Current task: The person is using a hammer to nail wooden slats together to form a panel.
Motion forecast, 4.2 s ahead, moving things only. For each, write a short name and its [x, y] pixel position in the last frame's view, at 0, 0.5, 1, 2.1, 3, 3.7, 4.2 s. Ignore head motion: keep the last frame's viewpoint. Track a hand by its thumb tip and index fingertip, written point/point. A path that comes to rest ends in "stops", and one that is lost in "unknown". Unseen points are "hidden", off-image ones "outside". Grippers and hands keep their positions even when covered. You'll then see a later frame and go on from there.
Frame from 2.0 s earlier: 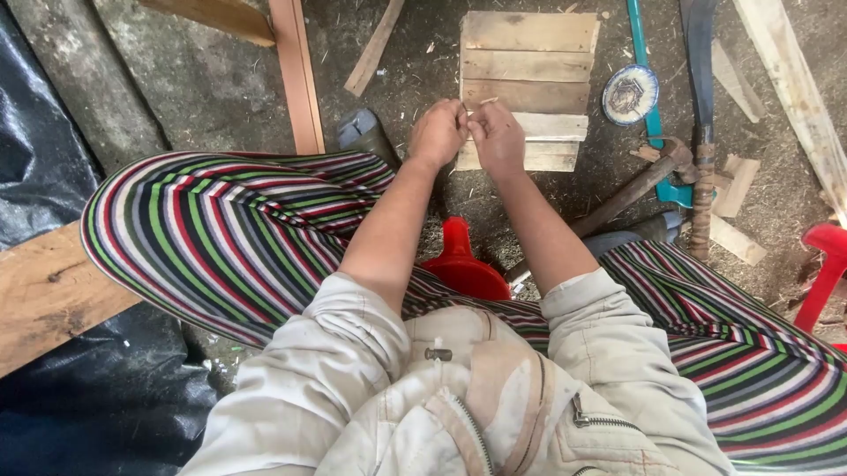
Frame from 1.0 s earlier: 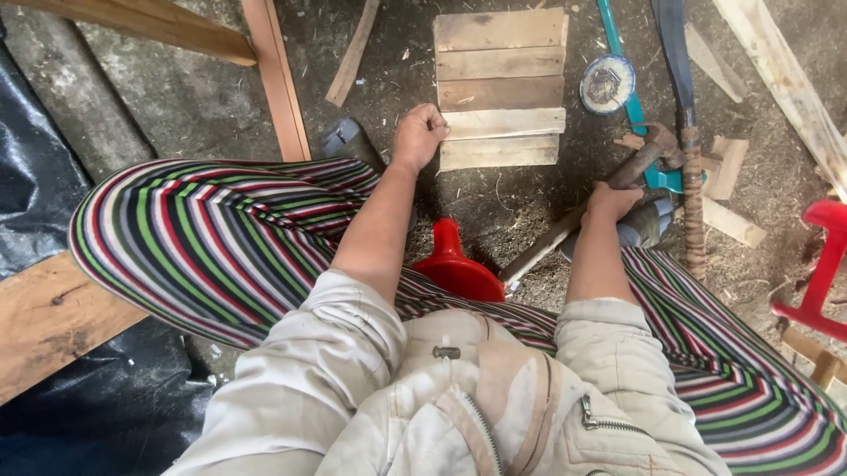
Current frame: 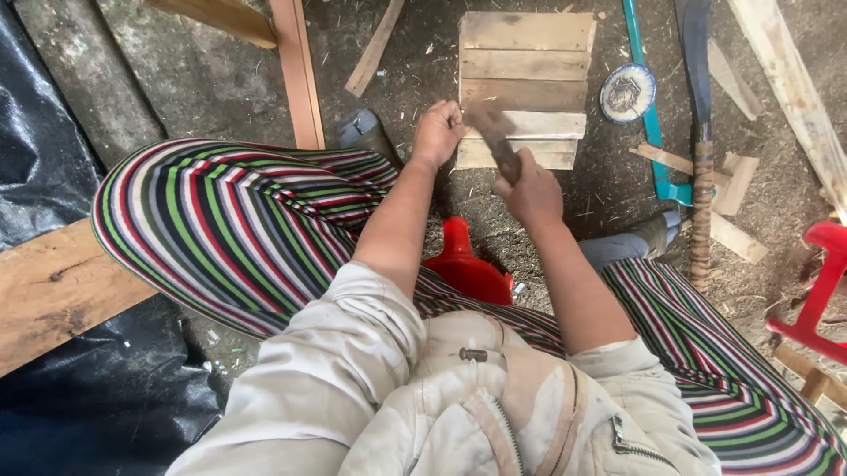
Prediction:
claw hammer with wooden handle: [506, 156] [505, 156] [508, 155] [578, 137] [483, 100] [505, 99] [492, 98]
panel of wooden slats: [524, 90] [523, 91] [523, 90] [518, 50] [511, 26] stops
left hand: [466, 131]/[459, 130] [467, 131]/[460, 131] [466, 131]/[460, 131] [456, 95]/[458, 92] [451, 83]/[445, 78] stops
right hand: [498, 183]/[513, 172] [493, 179]/[509, 173] [498, 179]/[513, 171] [562, 116]/[572, 117] [479, 134]/[492, 124] [492, 119]/[499, 110] [486, 129]/[493, 122]

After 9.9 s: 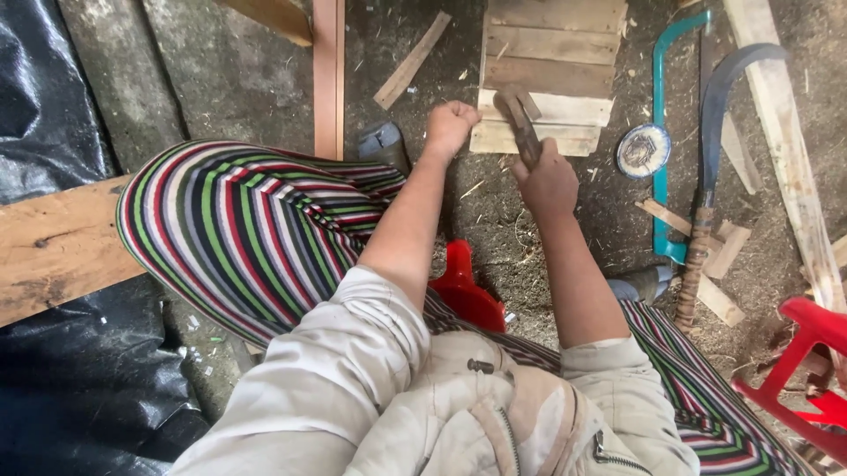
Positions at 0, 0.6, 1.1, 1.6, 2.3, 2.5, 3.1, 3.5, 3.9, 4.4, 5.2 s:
claw hammer with wooden handle: [525, 140] [535, 151] [538, 152] [537, 152] [536, 151] [536, 150] [516, 146] [515, 145] [518, 144] [516, 138] [591, 193]
left hand: [481, 118]/[478, 119] [478, 119]/[475, 116] [494, 109]/[484, 96] [493, 113]/[481, 94] [493, 109]/[481, 107] [494, 109]/[482, 105] [476, 118]/[482, 107] [479, 122]/[480, 106] [476, 123]/[478, 109] [480, 126]/[481, 114] [532, 13]/outside
right hand: [518, 165]/[533, 161] [520, 163]/[541, 160] [527, 167]/[540, 171] [525, 168]/[543, 170] [527, 168]/[541, 171] [526, 169]/[542, 170] [507, 165]/[521, 167] [504, 168]/[522, 167] [506, 166]/[523, 164] [492, 159]/[512, 156] [586, 171]/[598, 165]

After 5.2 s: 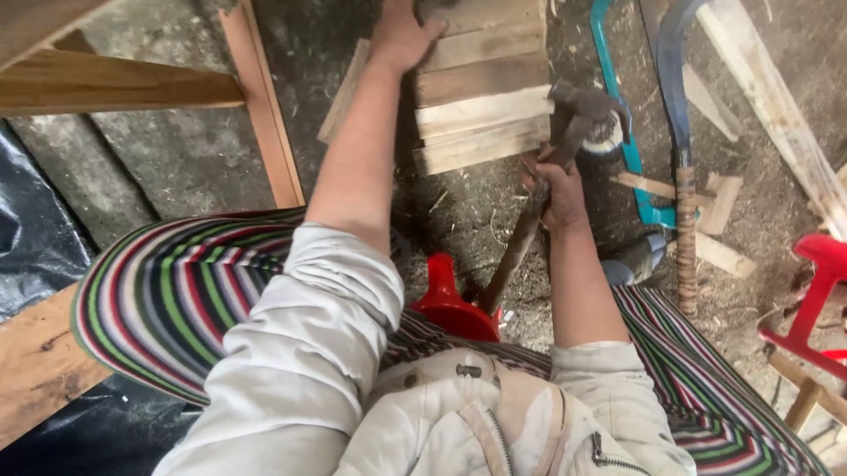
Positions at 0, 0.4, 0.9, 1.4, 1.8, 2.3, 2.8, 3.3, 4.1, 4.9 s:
claw hammer with wooden handle: [545, 188] [564, 144] [560, 218] [599, 234] [487, 141] [445, 118] [409, 108] [345, 115] [317, 132] [400, 109]
panel of wooden slats: [482, 79] [468, 90] [457, 103] [456, 103] [450, 100] [448, 89] [451, 88] [460, 98] [459, 111] [461, 90]
left hand: [442, 20]/outside [389, 85]/[370, 75] [396, 126]/[364, 83] [415, 153]/[400, 79] [429, 173]/[420, 84] [432, 169]/[418, 80] [435, 168]/[423, 88] [392, 117]/[431, 88] [402, 117]/[427, 82] [407, 143]/[427, 96]
right hand: [535, 166]/[545, 158] [549, 120]/[556, 101] [532, 177]/[526, 137] [517, 209]/[521, 176] [448, 171]/[461, 174] [411, 139]/[426, 129] [395, 138]/[394, 119] [356, 146]/[374, 130] [348, 170]/[372, 145] [402, 167]/[407, 128]

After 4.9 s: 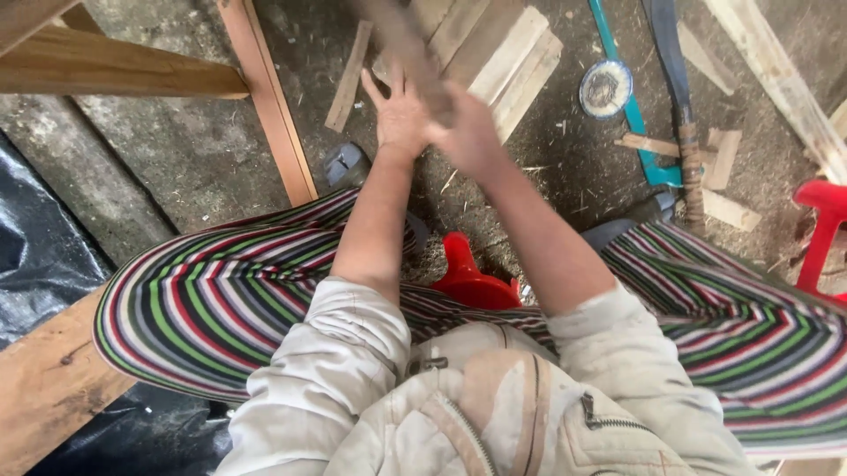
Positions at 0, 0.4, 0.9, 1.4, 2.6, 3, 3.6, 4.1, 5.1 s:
claw hammer with wooden handle: [421, 69] [614, 142] [548, 210] [509, 170] [503, 173] [501, 178] [596, 172] [606, 180] [601, 179]
panel of wooden slats: [470, 56] [470, 74] [473, 77] [475, 77] [473, 79] [469, 83] [461, 56] stops
left hand: [420, 116]/[437, 66] [457, 142]/[437, 59] [462, 145]/[441, 59] [457, 146]/[439, 62] [452, 144]/[441, 62] [456, 148]/[443, 66] [483, 177]/[458, 156] [468, 147]/[457, 144] [473, 152]/[463, 153]
right hand: [427, 128]/[428, 88] [543, 139]/[540, 104] [521, 202]/[521, 182] [521, 201]/[530, 182] [513, 205]/[527, 190] [508, 205]/[519, 191] [583, 156]/[611, 165] [602, 165]/[615, 177] [588, 170]/[599, 175]

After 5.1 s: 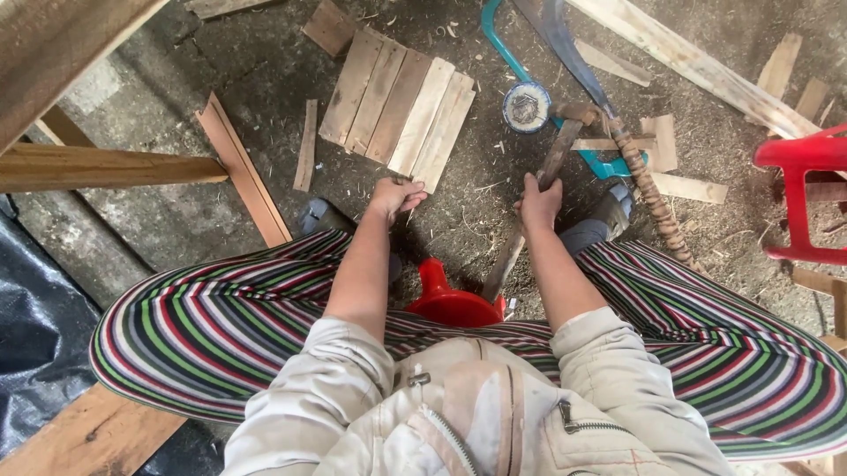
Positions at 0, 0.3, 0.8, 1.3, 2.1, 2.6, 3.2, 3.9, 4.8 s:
claw hammer with wooden handle: [543, 182] [540, 184] [565, 184] [578, 188] stops
right hand: [529, 177]/[545, 181] [528, 178]/[547, 181] [554, 172]/[566, 177] [577, 175]/[586, 180] [540, 128]/[537, 118] [533, 113]/[537, 112] [535, 91]/[536, 92] [442, 175]/[437, 168] [433, 171]/[431, 167]

